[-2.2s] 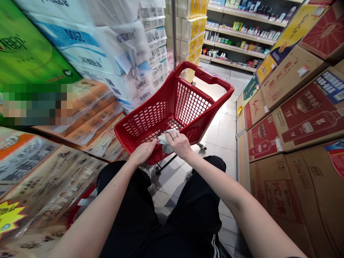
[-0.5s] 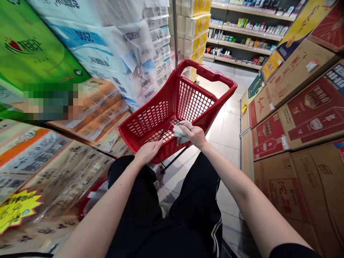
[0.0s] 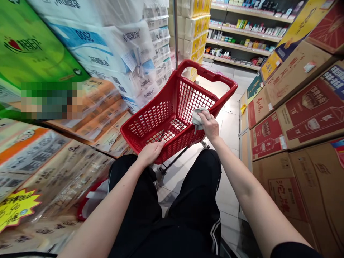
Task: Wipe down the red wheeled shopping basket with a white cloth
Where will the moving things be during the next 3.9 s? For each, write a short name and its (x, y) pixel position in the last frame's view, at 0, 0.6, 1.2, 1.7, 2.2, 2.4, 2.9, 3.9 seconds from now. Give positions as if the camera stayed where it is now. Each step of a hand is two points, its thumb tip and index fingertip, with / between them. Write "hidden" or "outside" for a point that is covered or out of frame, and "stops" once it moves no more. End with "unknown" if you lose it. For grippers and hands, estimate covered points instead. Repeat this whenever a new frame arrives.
white cloth: (198, 118) (185, 127) (181, 131) (211, 117) (196, 128) (199, 127) (196, 118) (176, 133)
left hand: (164, 142)/(166, 149) (163, 139)/(166, 142) (160, 136)/(164, 134) (171, 146)/(171, 143) stops
right hand: (202, 121)/(199, 114) (188, 128)/(185, 124) (184, 130)/(181, 128) (214, 118)/(215, 111) (198, 128)/(198, 124) (199, 126)/(198, 124) (192, 121)/(194, 114) (177, 131)/(177, 124)

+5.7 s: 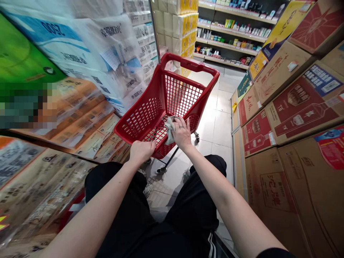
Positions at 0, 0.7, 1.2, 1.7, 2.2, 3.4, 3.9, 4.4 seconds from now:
white cloth: (170, 130) (161, 138) (170, 132) (179, 134) (185, 117) (184, 133) (188, 132) (180, 134)
left hand: (156, 143)/(152, 148) (156, 143)/(151, 147) (165, 143)/(162, 148) (157, 139)/(153, 145) (161, 140)/(156, 146) (160, 142)/(158, 145) (165, 139)/(165, 141) unknown
right hand: (172, 128)/(172, 122) (161, 134)/(164, 129) (174, 127)/(173, 124) (184, 132)/(180, 129) (190, 123)/(189, 115) (189, 135)/(192, 130) (190, 136)/(196, 128) (185, 133)/(183, 125)

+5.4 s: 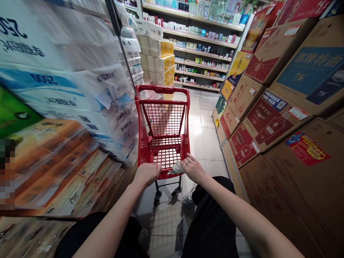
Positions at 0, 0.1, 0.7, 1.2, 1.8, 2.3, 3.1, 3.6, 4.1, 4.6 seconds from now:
white cloth: (177, 168) (176, 167) (174, 167) (168, 168) (174, 171) (170, 172) (170, 172) (161, 173) (156, 172) (162, 171)
left hand: (161, 166)/(155, 171) (162, 165)/(155, 172) (160, 164)/(155, 172) (163, 163)/(160, 168) (166, 173)/(171, 169) (165, 173)/(167, 169) (166, 177)/(172, 169) (168, 175)/(166, 172) (155, 175)/(159, 173) (163, 174)/(167, 170)
right hand: (184, 165)/(181, 164) (183, 164)/(181, 164) (179, 166)/(178, 166) (169, 173)/(173, 165) (186, 152)/(187, 142) (189, 152)/(190, 139) stops

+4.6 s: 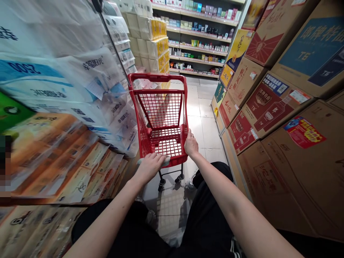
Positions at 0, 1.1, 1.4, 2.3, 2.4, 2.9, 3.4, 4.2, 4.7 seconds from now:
white cloth: (161, 160) (157, 161) (156, 162) (129, 152) (141, 154) (145, 151) (145, 150) (150, 153) (149, 139)
left hand: (163, 162)/(166, 159) (156, 162)/(159, 162) (157, 163)/(158, 163) (126, 156)/(128, 156) (137, 154)/(134, 152) (146, 147)/(139, 144) (146, 143)/(140, 142) (152, 146)/(145, 146) (151, 132)/(146, 133)
right hand: (188, 141)/(190, 129) (190, 142)/(191, 128) (189, 141)/(190, 129) (170, 151)/(176, 158) (170, 151)/(176, 158) (171, 153)/(177, 158) (173, 153)/(178, 158) (175, 148)/(180, 155) (179, 147)/(184, 153)

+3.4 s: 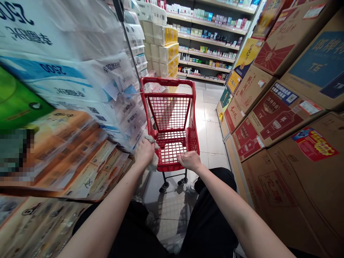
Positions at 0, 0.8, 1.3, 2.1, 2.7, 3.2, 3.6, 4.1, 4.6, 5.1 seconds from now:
red wheeled shopping basket: (172, 127) (170, 125) (171, 125) (172, 125) (173, 126) (173, 125) (172, 127) (174, 129) (182, 129) (185, 130)
white cloth: (153, 150) (157, 154) (157, 140) (156, 138) (158, 145) (160, 151) (159, 154) (161, 147) (175, 152) (172, 144)
left hand: (154, 144)/(148, 143) (159, 147)/(153, 147) (159, 134)/(153, 134) (158, 130)/(154, 131) (161, 141)/(156, 141) (163, 145)/(157, 145) (161, 146)/(155, 148) (161, 139)/(157, 140) (174, 143)/(169, 144) (173, 136)/(167, 138)
right hand: (179, 156)/(184, 161) (181, 151)/(186, 158) (185, 150)/(189, 156) (185, 151)/(190, 157) (185, 154)/(190, 159) (185, 152)/(190, 158) (184, 156)/(188, 161) (190, 157)/(194, 163) (203, 156)/(208, 161) (209, 155)/(213, 161)

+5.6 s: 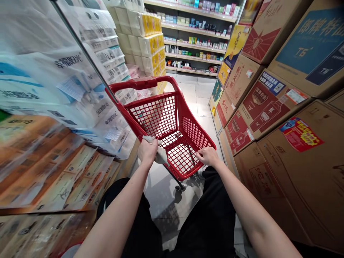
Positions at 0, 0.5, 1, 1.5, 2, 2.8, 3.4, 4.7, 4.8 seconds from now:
red wheeled shopping basket: (166, 128) (165, 128) (165, 128) (165, 127) (165, 128) (164, 127) (164, 124) (149, 127) (149, 126)
white cloth: (158, 150) (165, 152) (159, 149) (169, 159) (159, 148) (163, 149) (173, 145) (174, 149) (174, 148)
left hand: (155, 141)/(151, 141) (161, 142)/(157, 143) (156, 137)/(152, 140) (166, 146)/(163, 150) (157, 138)/(155, 139) (161, 139)/(158, 141) (168, 135)/(166, 137) (182, 156)/(183, 144) (179, 154)/(181, 145)
right hand: (198, 153)/(202, 158) (202, 146)/(204, 152) (178, 167)/(181, 164) (179, 167)/(183, 165) (180, 167)/(183, 165) (182, 164)/(185, 161) (190, 154)/(193, 153) (189, 153)/(196, 154) (189, 153)/(197, 154)

